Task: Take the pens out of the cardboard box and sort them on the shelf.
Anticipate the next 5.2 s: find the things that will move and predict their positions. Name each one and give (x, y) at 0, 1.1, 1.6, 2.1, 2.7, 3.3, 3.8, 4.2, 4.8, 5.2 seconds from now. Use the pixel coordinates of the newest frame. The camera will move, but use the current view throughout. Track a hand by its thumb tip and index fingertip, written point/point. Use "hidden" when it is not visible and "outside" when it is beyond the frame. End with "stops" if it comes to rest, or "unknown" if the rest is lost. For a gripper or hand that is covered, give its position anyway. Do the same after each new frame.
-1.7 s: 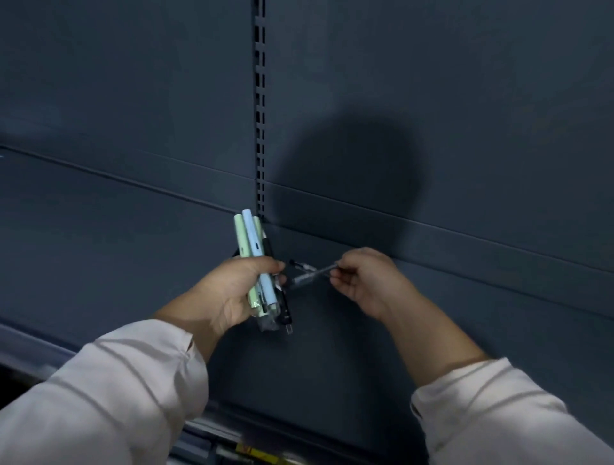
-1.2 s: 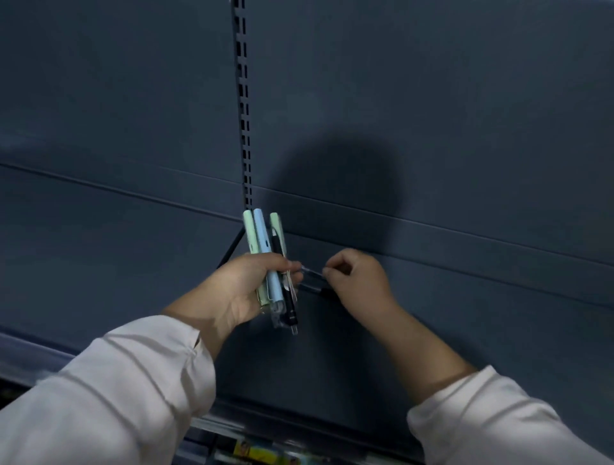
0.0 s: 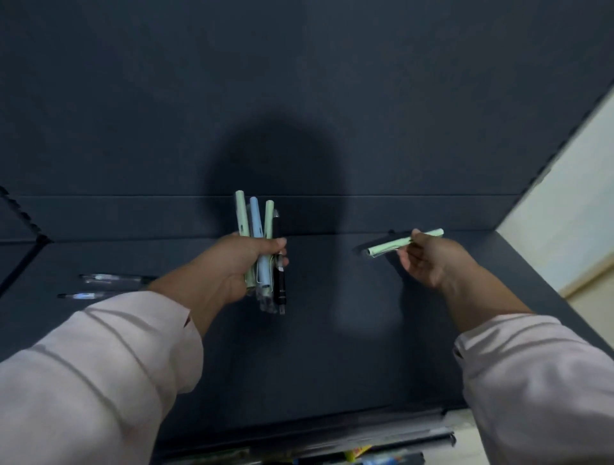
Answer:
clear pen with black grip: hidden hidden hidden hidden hidden hidden hidden (329, 238) (327, 258) (300, 265)
black pen with silver band: (279, 268) (374, 268) (342, 247) (290, 241) hidden hidden (293, 241) stops
bunch of green and blue pens: (256, 244) (338, 253) (284, 237) (210, 247) (259, 259) (288, 271) (322, 279) (378, 272) (412, 258) (413, 254)
left hand: (288, 243)/(283, 244) (375, 257)/(366, 252) (316, 236)/(312, 235) (231, 245)/(227, 244) (274, 250)/(275, 250) (283, 262)/(285, 268) (311, 260)/(311, 272) (329, 242)/(317, 256) (317, 260)/(326, 255) (278, 266)/(283, 241)
right hand: (409, 233)/(408, 236) (375, 241)/(381, 239) (356, 237)/(358, 236) (310, 238)/(309, 233) (269, 227)/(269, 226) (298, 234)/(289, 225) (338, 251)/(346, 249) (406, 243)/(415, 246) (437, 243)/(443, 229) (317, 264)/(311, 260)

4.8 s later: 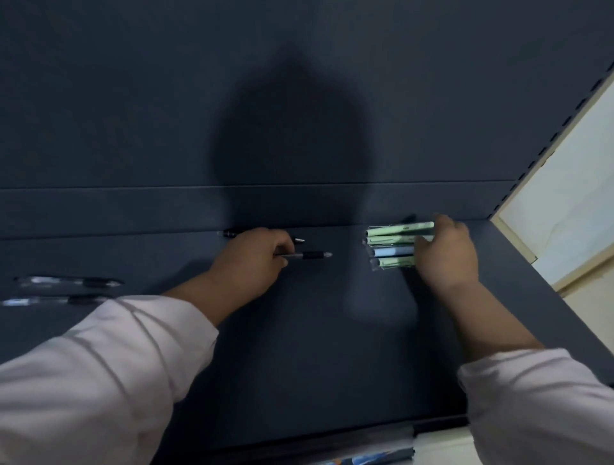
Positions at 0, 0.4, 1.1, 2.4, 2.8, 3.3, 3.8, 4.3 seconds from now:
clear pen with black grip: (296, 255) (265, 263) (78, 268) hidden hidden hidden hidden hidden
left hand: (284, 258)/(294, 252) (238, 265)/(245, 237) (36, 337)/(29, 303) unknown
right hand: (421, 237)/(429, 221) (284, 262)/(278, 257) (111, 265)/(114, 266) unknown

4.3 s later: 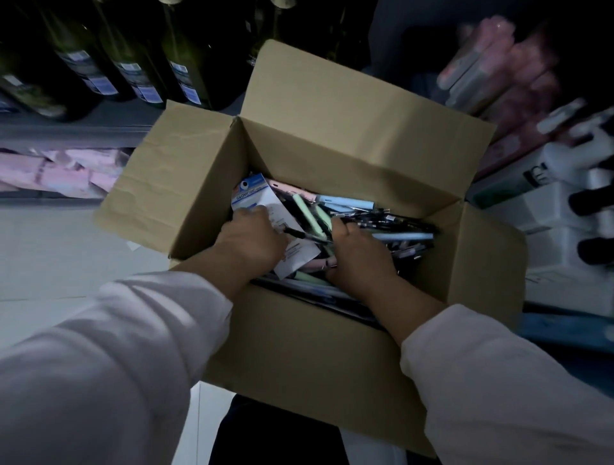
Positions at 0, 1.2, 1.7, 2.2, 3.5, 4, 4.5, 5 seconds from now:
pastel green pen: hidden (392, 124) (354, 145) (386, 94) hidden hidden hidden hidden
pastel pink pen: hidden (394, 143) (336, 143) (361, 97) hidden hidden hidden hidden
left hand: (287, 233)/(265, 218) (326, 79)/(325, 128) (397, 149)/(400, 160) (470, 112)/(486, 114) unknown
right hand: (326, 263)/(334, 214) (401, 210)/(402, 181) (345, 237)/(354, 162) (461, 275)/(452, 91) unknown

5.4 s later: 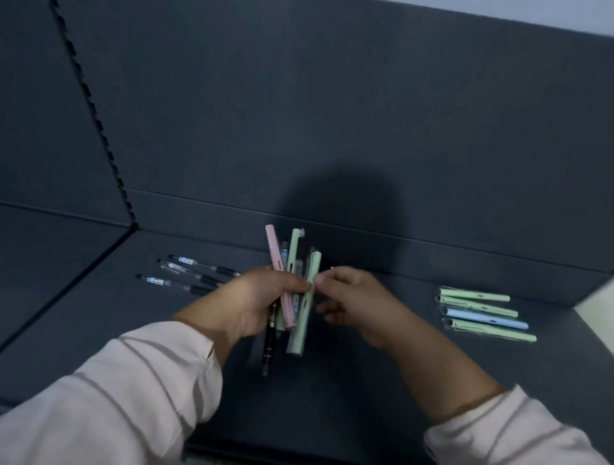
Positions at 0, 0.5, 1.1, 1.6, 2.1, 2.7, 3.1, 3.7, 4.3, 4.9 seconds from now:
black pen with silver band: (271, 331) (276, 324) (254, 334) (261, 333) (263, 325) (328, 336) (362, 343) (409, 339) (407, 335) (388, 324)
pastel green pen: (305, 302) (332, 292) (357, 302) (336, 284) (355, 289) (370, 292) (394, 301) (447, 304) (470, 366) (510, 374)
pastel green pen: (291, 268) (299, 270) (307, 306) (307, 314) (340, 277) (355, 273) (381, 287) (436, 287) (471, 358) (498, 360)
pastel pink pen: (280, 275) (290, 272) (290, 297) (289, 300) (292, 283) (344, 291) (369, 309) (422, 292) (471, 344) (491, 346)
clear pen with black grip: (297, 288) (312, 289) (313, 341) stops
clear pen with black grip: (284, 259) hidden hidden hidden (308, 282) hidden hidden (419, 333) (412, 307) (385, 289)
left hand: (310, 290)/(313, 285) (313, 286)/(320, 279) (306, 312)/(310, 297) (309, 308)/(313, 297) (314, 271)/(313, 278) (361, 283)/(369, 296) (395, 281)/(402, 310) (435, 275)/(448, 332) (423, 309)/(431, 306) (390, 285)/(404, 285)
right hand: (312, 279)/(312, 285) (327, 274)/(325, 269) (331, 280)/(334, 277) (331, 291)/(331, 282) (345, 297)/(348, 296) (355, 312)/(354, 276) (388, 315)/(391, 296) (447, 310)/(456, 310) (480, 375)/(480, 332) (382, 316)/(376, 314)

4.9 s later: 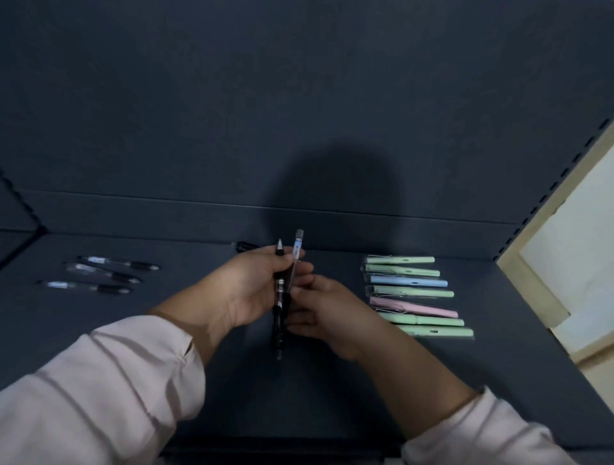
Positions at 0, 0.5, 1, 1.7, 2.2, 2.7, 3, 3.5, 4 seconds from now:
black pen with silver band: (279, 297) (208, 296) (194, 291) (163, 283) (60, 283) (39, 302) (5, 298) (6, 317) (50, 299)
clear pen with black grip: (198, 324) (198, 324) (198, 324) (226, 285) (267, 284) stops
clear pen with black grip: (294, 264) (250, 265) (253, 271) (261, 274) (266, 277) stops
left hand: (294, 259)/(307, 257) (225, 257)/(232, 247) (206, 255)/(199, 246) (174, 250)/(176, 234) (92, 293)/(80, 272) (37, 305)/(34, 294) outside/(1, 280) outside outside
right hand: (287, 290)/(280, 290) (250, 281)/(249, 281) (256, 268)/(256, 266) (230, 274)/(229, 271) (110, 281)/(102, 277) (101, 303)/(100, 299) (60, 305)/(68, 289) outside (81, 308)/(96, 293)

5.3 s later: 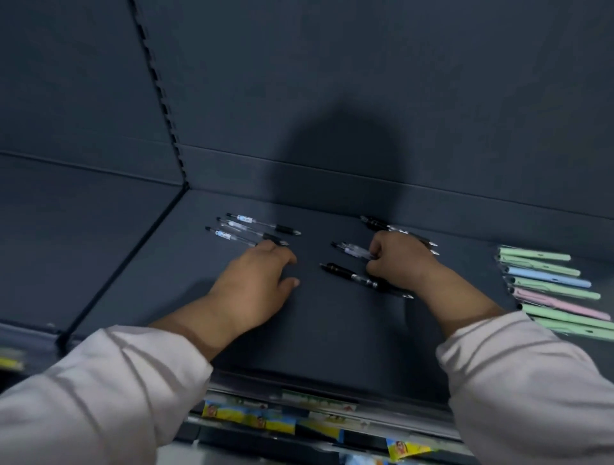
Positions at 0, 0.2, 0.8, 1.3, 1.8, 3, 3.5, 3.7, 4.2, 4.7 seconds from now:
black pen with silver band: (366, 281) (366, 281) (366, 281) (359, 266) (381, 262) hidden hidden hidden hidden hidden
clear pen with black grip: (357, 253) (348, 247) (241, 253) (259, 255) (259, 255) hidden hidden hidden hidden hidden
clear pen with black grip: (361, 249) (351, 243) (243, 248) (263, 250) (263, 250) hidden hidden hidden hidden hidden
left hand: (298, 275)/(295, 253) (276, 271)/(273, 250) (218, 273)/(213, 253) (238, 270)/(235, 250) (167, 281)/(161, 253) outside outside outside outside outside
right hand: (372, 263)/(373, 256) (361, 260)/(364, 253) (248, 261)/(250, 248) (372, 267)/(365, 260) (271, 252)/(270, 236) outside outside outside outside outside

